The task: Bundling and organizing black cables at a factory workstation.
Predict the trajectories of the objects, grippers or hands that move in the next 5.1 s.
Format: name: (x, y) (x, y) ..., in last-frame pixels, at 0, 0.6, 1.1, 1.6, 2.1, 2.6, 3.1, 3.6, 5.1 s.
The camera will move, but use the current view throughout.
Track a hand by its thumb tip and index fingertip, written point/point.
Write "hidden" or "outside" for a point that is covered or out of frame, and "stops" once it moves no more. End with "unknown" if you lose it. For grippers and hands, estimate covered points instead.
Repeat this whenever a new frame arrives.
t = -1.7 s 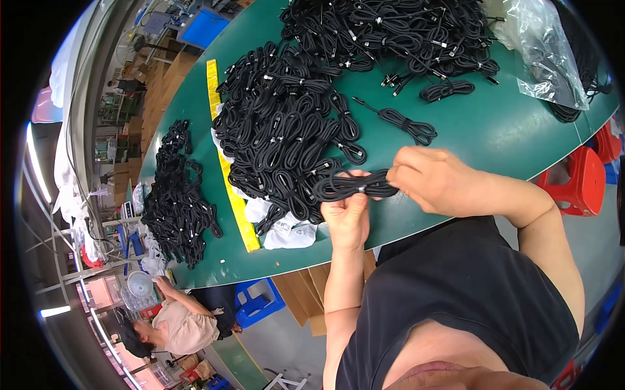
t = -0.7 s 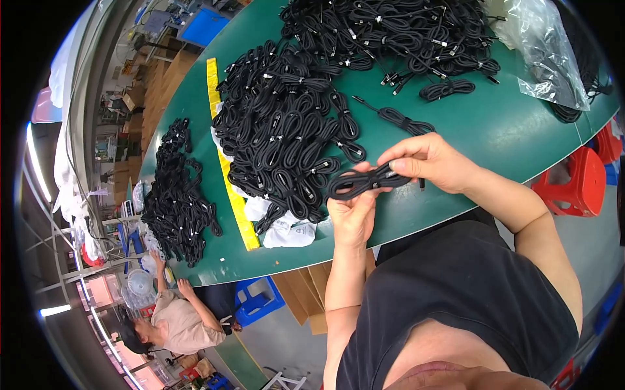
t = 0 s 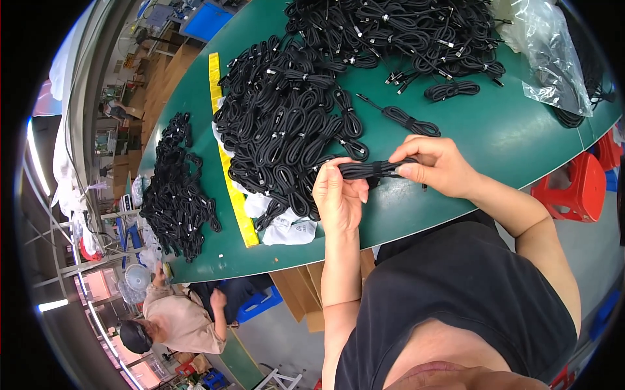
coiled black cable: (376, 170) (377, 171) (389, 171) (357, 177) stops
coiled black cable: (410, 122) (410, 122) (410, 122) (409, 122) (378, 177) (381, 173) (371, 166) (373, 169) (388, 181)
left hand: (326, 168)/(345, 158) (353, 171)/(349, 150) (362, 187)/(364, 170) (343, 182)/(336, 168) (368, 180)/(368, 166) (391, 185)/(388, 163) (380, 180)/(381, 158) (366, 174)/(373, 156) (382, 190)/(391, 187)
right hand: (403, 172)/(392, 161) (393, 177)/(387, 165) (408, 146)/(402, 149) (418, 132)/(418, 116) (413, 168)/(404, 162) (408, 189)/(409, 180) (401, 187)/(398, 177) (403, 190)/(400, 176) (412, 185)/(415, 178)

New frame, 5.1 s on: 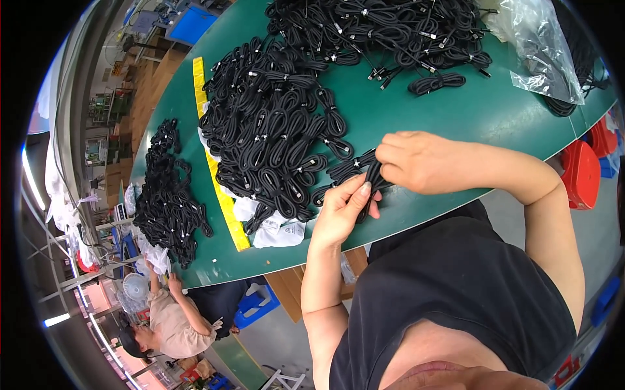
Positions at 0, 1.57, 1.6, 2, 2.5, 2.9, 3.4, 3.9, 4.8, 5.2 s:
coiled black cable: (372, 178) (382, 155) (382, 155) (380, 147) (396, 145) (393, 127) (378, 132) (388, 134) hidden hidden
coiled black cable: (436, 84) (436, 84) (436, 84) (436, 84) (436, 84) (436, 84) (436, 84) (436, 84) (375, 63) (319, 71)
left hand: (369, 187)/(379, 183) (374, 139)/(399, 148) (375, 139)/(399, 148) (381, 143)/(397, 149) (402, 159)/(408, 150) (387, 144)/(383, 122) (366, 142)/(357, 131) (375, 144)/(376, 131) (367, 85)/(370, 72) (307, 96)/(315, 72)
right hand: (399, 180)/(402, 173) (375, 127)/(357, 116) (376, 127)/(357, 117) (369, 102)/(354, 101) (369, 84)/(362, 109) (395, 56)/(380, 80) (388, 77)/(374, 93) (374, 76)/(371, 97) (374, 56)/(383, 58) (348, 95)/(337, 82)

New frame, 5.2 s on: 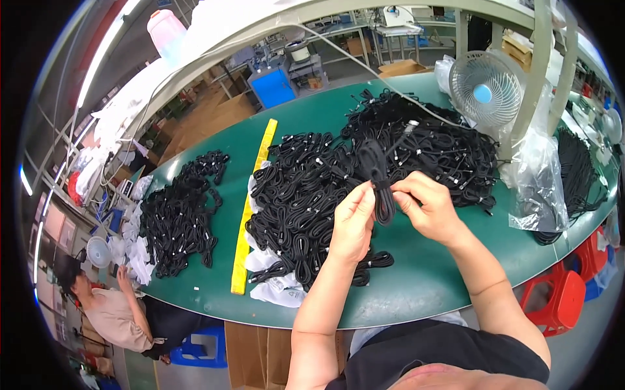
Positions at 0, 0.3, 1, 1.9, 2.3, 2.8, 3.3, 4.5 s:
coiled black cable: (378, 181) (377, 186) (367, 194) (395, 200) (399, 201) (398, 203) (403, 200) (388, 189)
left hand: (371, 193)/(379, 180) (384, 202)/(371, 184) (370, 200)/(368, 184) (390, 206)/(391, 204) (399, 204)/(398, 198) (399, 206)/(399, 201) (400, 207)/(400, 194) (378, 197)/(366, 179)
right hand: (395, 202)/(391, 191) (401, 208)/(403, 201) (392, 214)/(390, 210) (413, 203)/(415, 196) (414, 177)/(417, 183) (420, 177)/(426, 175) (422, 173)/(431, 179) (415, 166)/(404, 171)

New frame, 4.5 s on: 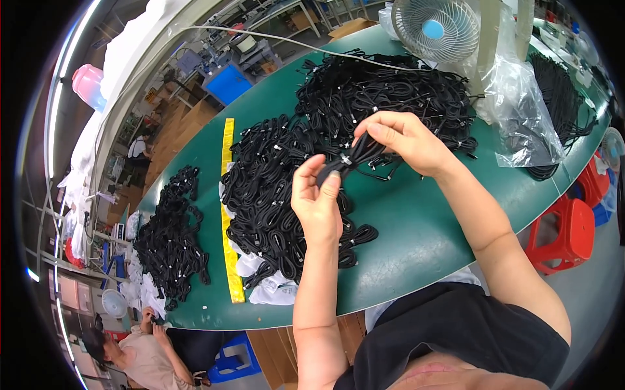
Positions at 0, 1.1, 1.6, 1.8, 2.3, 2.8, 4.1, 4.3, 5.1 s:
coiled black cable: (350, 160) (330, 169) (327, 167) (334, 164) (333, 166) (362, 174) (393, 148) (396, 147) (398, 164)
left hand: (337, 173)/(319, 156) (341, 175)/(337, 155) (334, 171)/(331, 153) (345, 173)/(347, 157) (331, 170)/(341, 154) (348, 174)/(370, 173) (366, 177)/(365, 162) (376, 180)/(364, 157) (382, 177)/(392, 181)
right hand: (369, 128)/(359, 137) (364, 173)/(367, 167) (363, 175)/(366, 170) (358, 178)/(362, 174) (361, 179)/(365, 173) (367, 150)/(356, 127) (416, 79)/(396, 89) (420, 84)/(401, 93) (389, 95)/(378, 115)

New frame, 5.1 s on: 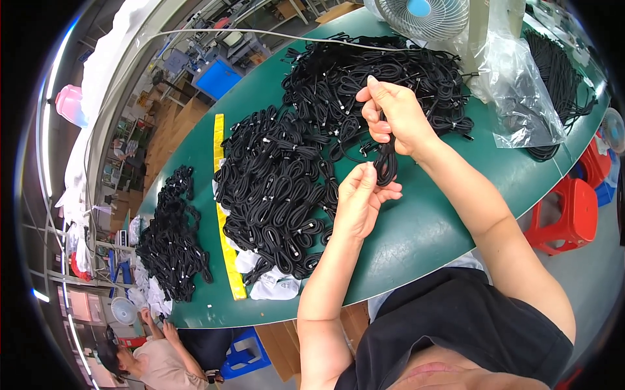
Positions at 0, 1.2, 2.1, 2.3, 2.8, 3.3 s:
coiled black cable: hidden (312, 147) (297, 159) (293, 159) (292, 160) (294, 165)
left hand: (370, 166)/(382, 168) (303, 160)/(321, 146) (302, 177)/(301, 152) (295, 175)/(296, 152) (291, 179)/(300, 156) (295, 178)/(297, 160)
right hand: (371, 79)/(361, 100) (345, 142)/(339, 104) (337, 180)/(339, 177) (337, 174)/(335, 169) (331, 188)/(330, 179) (337, 183)/(341, 175)

